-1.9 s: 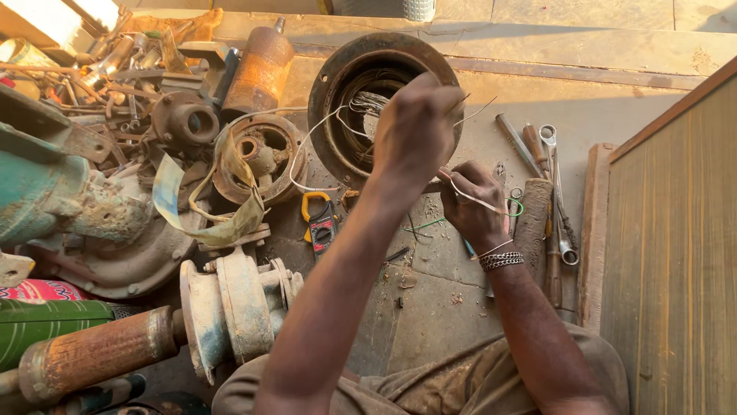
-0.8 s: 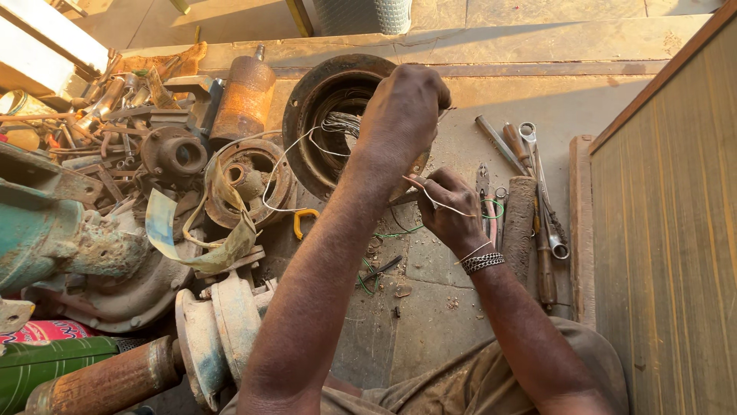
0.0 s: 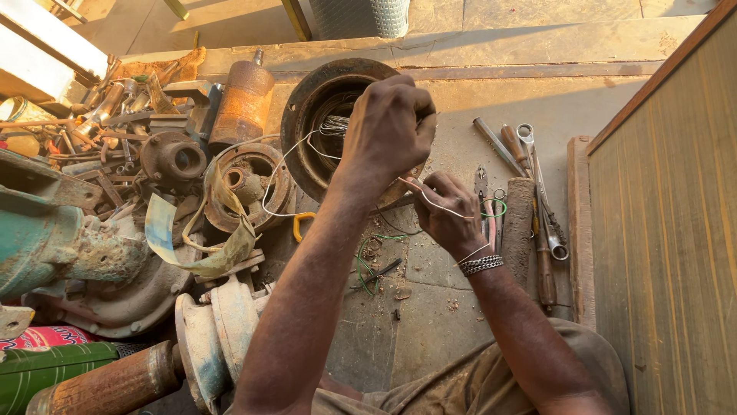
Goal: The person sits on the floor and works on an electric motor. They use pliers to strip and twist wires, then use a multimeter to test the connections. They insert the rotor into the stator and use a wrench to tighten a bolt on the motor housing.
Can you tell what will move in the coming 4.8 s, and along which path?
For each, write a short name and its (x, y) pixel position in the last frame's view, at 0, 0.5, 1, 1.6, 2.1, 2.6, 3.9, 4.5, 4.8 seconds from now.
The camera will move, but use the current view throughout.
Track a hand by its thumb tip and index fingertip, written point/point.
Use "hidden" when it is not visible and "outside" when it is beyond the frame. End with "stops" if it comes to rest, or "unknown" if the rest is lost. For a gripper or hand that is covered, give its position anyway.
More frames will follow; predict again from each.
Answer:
round motor stator housing with wire windings: (349, 130) (360, 134) (376, 133) (376, 133) (380, 131) (389, 129) (387, 134) stops
left hand: (427, 116)/(423, 122) (368, 187)/(368, 178) (372, 257)/(368, 239) (392, 248)/(384, 220) (402, 230)/(382, 179) (387, 202)/(390, 177) (389, 206)/(390, 182) (393, 200)/(394, 178) (390, 202)/(396, 180)
right hand: (414, 194)/(405, 180) (438, 182)/(436, 178) (511, 167)/(536, 134) (460, 202)/(503, 126) (417, 232)/(421, 184) (426, 211)/(418, 173) (427, 213)/(411, 178) (410, 198)/(414, 168) (415, 206)/(411, 185)

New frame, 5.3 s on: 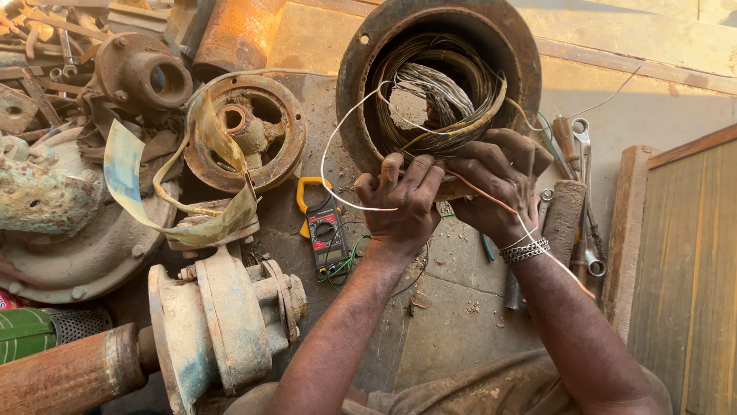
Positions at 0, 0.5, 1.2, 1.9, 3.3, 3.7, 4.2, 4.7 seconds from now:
round motor stator housing with wire windings: (439, 96) (435, 92) (438, 87) (431, 83) (438, 88) stops
left hand: (426, 178)/(438, 162) (417, 173)/(425, 125) (453, 154)/(452, 146) (436, 195)/(435, 121) (409, 180)/(418, 119) (406, 157)/(408, 142) (411, 169)/(440, 120) (424, 190)/(438, 105)
right hand: (446, 183)/(449, 163) (432, 181)/(473, 124) (462, 168)/(465, 136) (439, 168)/(455, 133) (402, 194)/(427, 126) (403, 199)/(426, 148) (481, 148)/(454, 137) (450, 136)/(443, 127)

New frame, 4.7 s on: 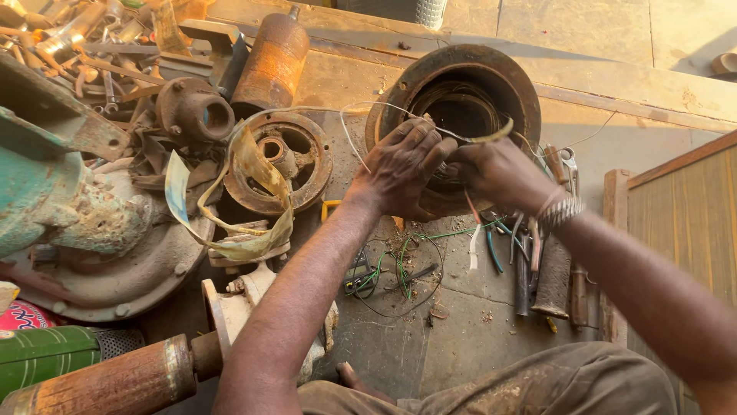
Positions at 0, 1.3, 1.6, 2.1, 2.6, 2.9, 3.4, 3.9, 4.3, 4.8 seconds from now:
round motor stator housing with wire windings: (453, 129) (440, 120) (427, 123) (420, 124) (424, 121) (430, 124) (436, 123) (445, 126) (446, 130) (439, 130)
left hand: (437, 214)/(450, 140) (415, 160)/(410, 152) (394, 159)/(384, 159) (383, 158)/(377, 154) (391, 158)/(389, 152) (398, 153)/(395, 151) (410, 167)/(412, 151) (453, 223)/(434, 170) (445, 222)/(440, 190) (430, 221)/(432, 190)
right hand: (458, 166)/(451, 158) (424, 174)/(442, 175) (407, 173)/(427, 181) (377, 181)/(415, 180) (403, 169)/(421, 173) (405, 172)/(422, 176) (431, 180)/(436, 166) (464, 203)/(462, 190) (498, 178)/(496, 177) (528, 210)/(520, 201)

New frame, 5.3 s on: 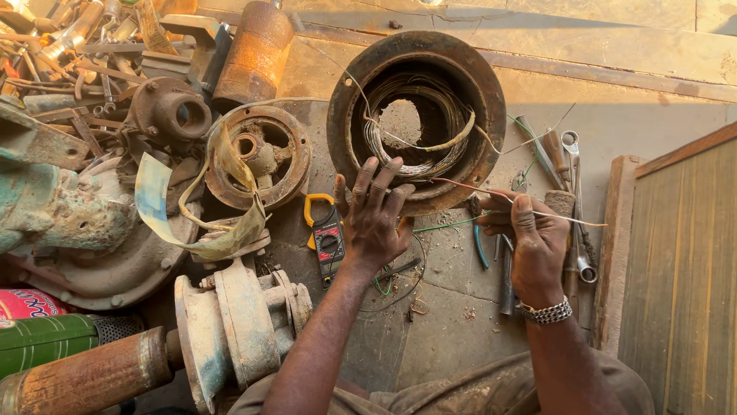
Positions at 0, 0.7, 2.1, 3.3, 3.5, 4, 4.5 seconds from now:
left hand: (410, 213)/(409, 191) (423, 206)/(421, 186) (413, 178)/(401, 162) (411, 148)/(409, 158) (414, 151)/(416, 158) (436, 179)/(420, 175) (409, 157)/(411, 157)
right hand: (521, 200)/(495, 196) (477, 170)/(463, 165) (457, 184)/(444, 173) (456, 137)/(457, 139) (460, 136)/(471, 142) (453, 159)/(477, 167) (456, 140)/(472, 156)

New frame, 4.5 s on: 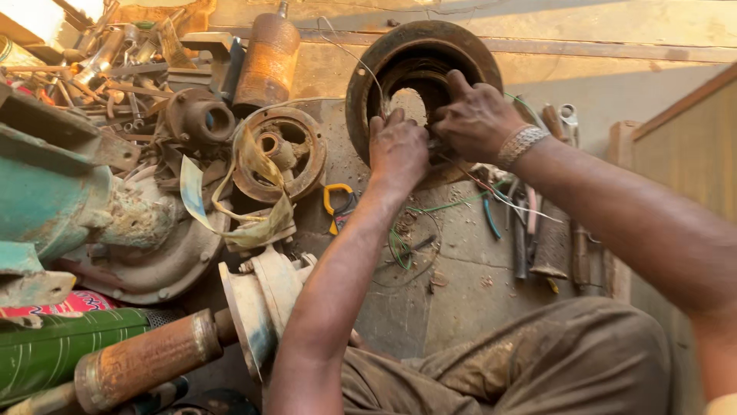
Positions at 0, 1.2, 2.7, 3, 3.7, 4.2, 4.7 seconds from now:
left hand: (416, 143)/(418, 143) (414, 158)/(437, 132) (413, 125)/(411, 99) (406, 122)/(398, 95) (390, 130)/(387, 112) (406, 134)/(408, 100) (400, 124)/(392, 102)
right hand: (458, 123)/(474, 136) (548, 154)/(556, 153) (457, 111)/(456, 110) (423, 116)/(423, 126) (343, 65)/outside (459, 127)/(453, 127) (405, 99)/(411, 109)

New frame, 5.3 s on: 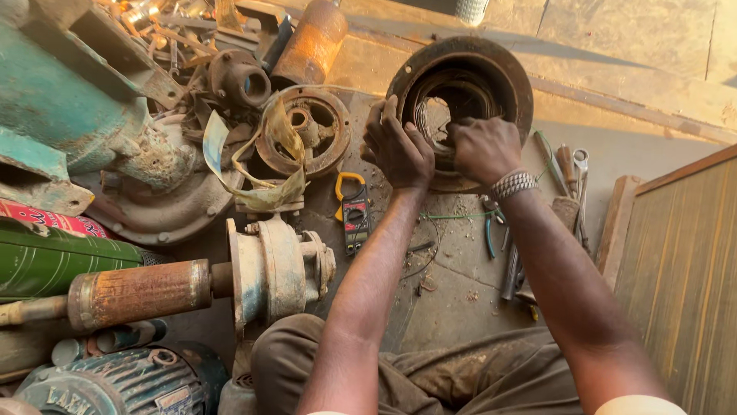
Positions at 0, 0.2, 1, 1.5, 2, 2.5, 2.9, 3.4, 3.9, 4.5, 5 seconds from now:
yellow-jawed clamp multimeter: (354, 213) (354, 213) (351, 202) (347, 211) (370, 241) (382, 221) (413, 244) (408, 259) (368, 211) (395, 199) (358, 152)
left hand: (411, 126)/(390, 95) (409, 124)/(381, 92) (372, 216)/(345, 189) (370, 227)/(320, 202) (366, 244)/(358, 217) (382, 215)/(368, 199) (415, 225)/(412, 216) (416, 236)/(414, 234) (342, 208)/(348, 182) (398, 206)/(368, 183) (341, 155)/(307, 129)
right hand: (467, 135)/(463, 141) (487, 157)/(470, 160) (424, 280)/(420, 240) (426, 282)/(421, 239) (388, 307)/(388, 240) (435, 249)/(437, 239) (429, 265)/(411, 253) (430, 263)/(425, 256) (445, 309)/(406, 274) (476, 212)/(474, 212) (444, 206)/(430, 187)

